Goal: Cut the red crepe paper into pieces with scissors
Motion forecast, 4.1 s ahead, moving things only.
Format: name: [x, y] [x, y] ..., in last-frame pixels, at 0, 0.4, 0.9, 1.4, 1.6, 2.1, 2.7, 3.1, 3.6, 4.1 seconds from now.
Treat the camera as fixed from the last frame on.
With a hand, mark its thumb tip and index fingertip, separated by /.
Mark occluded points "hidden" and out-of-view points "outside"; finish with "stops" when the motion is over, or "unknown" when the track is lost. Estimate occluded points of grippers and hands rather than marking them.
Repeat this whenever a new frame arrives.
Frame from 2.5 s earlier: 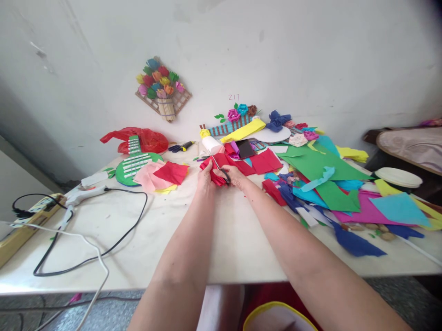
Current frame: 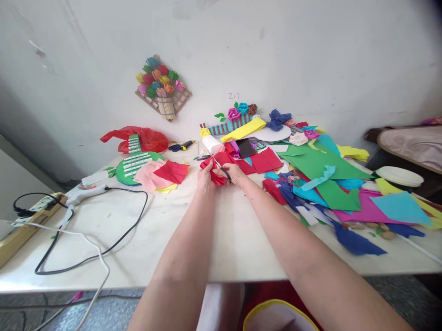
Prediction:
black-handled scissors: [222, 169] [221, 170] [222, 172] [227, 167] [228, 165] [229, 170] [229, 177] stops
red crepe paper piece: [211, 170] [210, 171] [206, 170] [207, 170] [208, 170] [211, 171] [211, 171] [212, 171] [217, 166] [219, 163]
red crepe paper piece: [213, 173] [213, 173] [209, 171] [209, 171] [210, 170] [213, 172] [213, 172] [215, 172] [220, 165] [223, 162]
left hand: [213, 159]/[212, 163] [212, 160]/[211, 163] [203, 159]/[206, 159] [201, 161]/[202, 159] [203, 161]/[202, 159] [206, 160]/[204, 160] [206, 161]/[204, 160] [210, 160]/[208, 159] [219, 164]/[216, 161] [214, 161]/[212, 164]

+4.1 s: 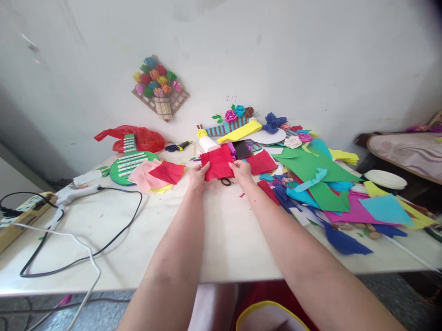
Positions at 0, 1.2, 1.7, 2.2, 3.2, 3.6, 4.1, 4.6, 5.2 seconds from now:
red crepe paper piece: [215, 165] [215, 164] [216, 163] [215, 163] [214, 163] [217, 165] [218, 165] [221, 166] [207, 162]
red crepe paper piece: [219, 163] [219, 162] [219, 162] [217, 162] [216, 163] [219, 165] [221, 165] [223, 166] [230, 161]
left hand: [210, 162]/[208, 165] [209, 163]/[208, 164] [212, 166]/[210, 164] [210, 164]/[210, 164] [208, 162]/[209, 163] [211, 163]/[212, 163] [211, 162]/[215, 165] [218, 167]/[220, 166] [202, 164]/[197, 157]

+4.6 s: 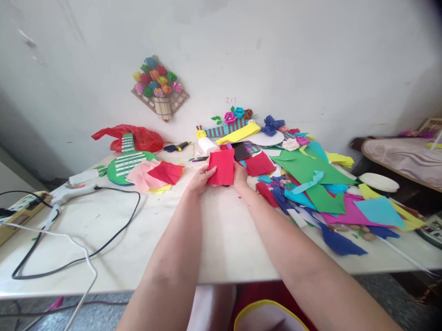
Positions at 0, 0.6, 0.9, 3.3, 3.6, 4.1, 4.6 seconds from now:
red crepe paper piece: [220, 167] [206, 163] [183, 160] [177, 175] stops
left hand: [217, 168]/[219, 167] [201, 165]/[196, 158] [177, 167]/[170, 159] [209, 165]/[209, 166] [204, 163]/[206, 166] [208, 166]/[206, 168] [210, 167]/[209, 167]

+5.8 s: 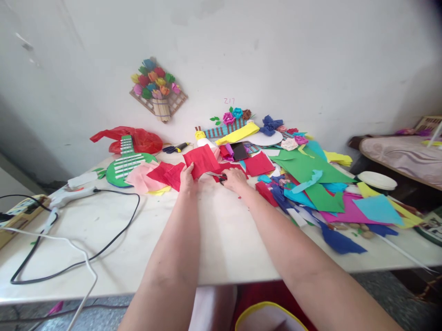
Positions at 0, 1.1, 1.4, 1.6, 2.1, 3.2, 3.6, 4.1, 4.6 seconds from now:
black-handled scissors: [222, 177] [221, 169] [226, 163] [238, 160] [245, 166] [248, 170] stops
right hand: [222, 180]/[223, 175] [216, 174]/[217, 169] [226, 167]/[227, 165] [239, 166]/[240, 164] [247, 173]/[250, 171] [228, 179]/[226, 177] [233, 174]/[231, 176] [226, 179]/[225, 177] [233, 174]/[233, 172]

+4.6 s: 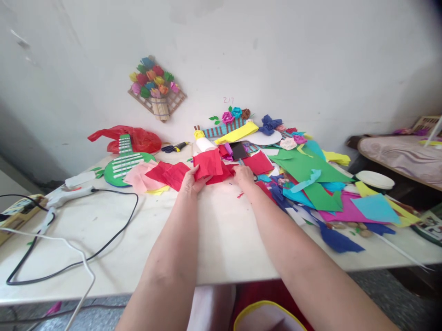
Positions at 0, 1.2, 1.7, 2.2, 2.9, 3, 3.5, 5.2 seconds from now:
red crepe paper piece: [208, 164] [208, 166] [209, 167] [214, 167] [219, 173] [219, 174] [220, 172] [218, 168]
long red crepe paper strip: [223, 173] [233, 166] [240, 165] [242, 165] [238, 168] [238, 168] [238, 166] [243, 164]
left hand: [200, 166]/[200, 162] [201, 168]/[200, 163] [201, 168]/[201, 163] [208, 166]/[210, 162] [200, 172]/[198, 174] [204, 173]/[200, 175] [207, 175]/[202, 176] [210, 171]/[210, 165]
right hand: [232, 174]/[232, 171] [247, 163]/[245, 163] [259, 163]/[258, 156] unknown

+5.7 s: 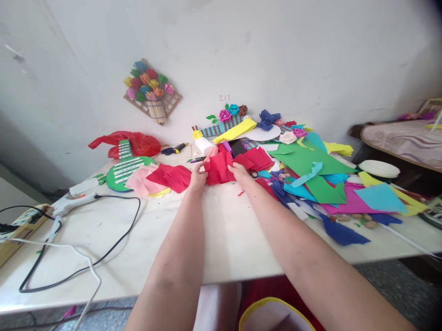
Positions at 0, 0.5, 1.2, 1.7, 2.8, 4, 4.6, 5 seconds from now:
red crepe paper piece: [219, 168] [219, 169] [218, 170] [218, 171] [218, 172] [213, 174] stops
right hand: [227, 165]/[224, 165] [225, 166]/[223, 166] [225, 167]/[227, 169] [227, 165]/[232, 171] [226, 168]/[225, 168] [226, 176]/[220, 165] [213, 179]/[208, 169] [208, 185]/[205, 174]

